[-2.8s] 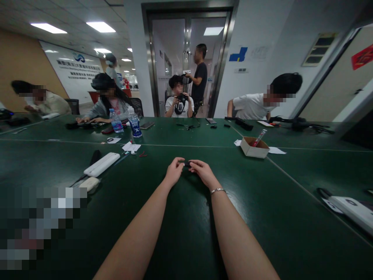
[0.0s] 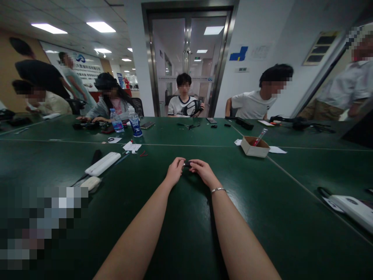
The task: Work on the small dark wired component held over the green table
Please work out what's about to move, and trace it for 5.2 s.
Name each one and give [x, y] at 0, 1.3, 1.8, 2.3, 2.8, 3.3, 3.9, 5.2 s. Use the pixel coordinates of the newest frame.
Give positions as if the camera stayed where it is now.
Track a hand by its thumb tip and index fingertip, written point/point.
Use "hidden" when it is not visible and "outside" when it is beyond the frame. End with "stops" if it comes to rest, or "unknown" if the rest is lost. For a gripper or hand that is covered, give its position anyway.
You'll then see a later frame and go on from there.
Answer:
right hand: [190, 164]/[189, 162] [189, 164]/[189, 162] [190, 164]/[189, 162] [190, 166]/[189, 161] [188, 165]/[189, 158] [186, 165]/[188, 161] [186, 166]/[186, 164] [185, 171]/[186, 166]

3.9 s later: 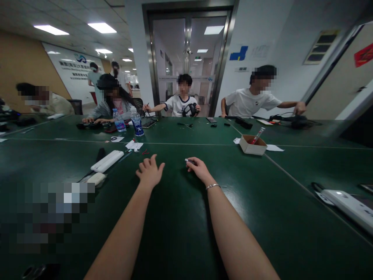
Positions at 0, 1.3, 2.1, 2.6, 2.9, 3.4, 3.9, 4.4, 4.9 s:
left hand: [161, 163]/[154, 156] [176, 162]/[176, 160] [185, 165]/[185, 161] [184, 165]/[184, 162] [184, 165]/[184, 162] [184, 163]/[184, 163] [183, 162]/[184, 163] [184, 162]/[183, 163] [183, 161]/[182, 166]

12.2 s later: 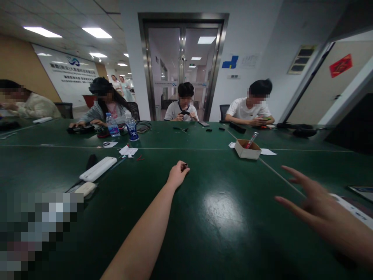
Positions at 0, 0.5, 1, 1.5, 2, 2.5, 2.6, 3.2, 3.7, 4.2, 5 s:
left hand: [189, 169]/[187, 166] [183, 160]/[180, 160] [184, 163]/[182, 161] [183, 168]/[182, 164] [180, 163]/[180, 166] [179, 162]/[178, 166] [179, 162]/[178, 167] [179, 162]/[178, 169] stops

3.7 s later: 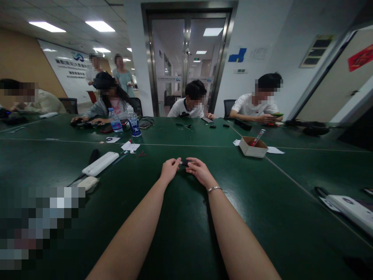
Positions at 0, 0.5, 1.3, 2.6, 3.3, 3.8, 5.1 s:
left hand: [181, 158]/[179, 167] [180, 157]/[180, 168] [181, 159]/[179, 168] [182, 162]/[182, 160] stops

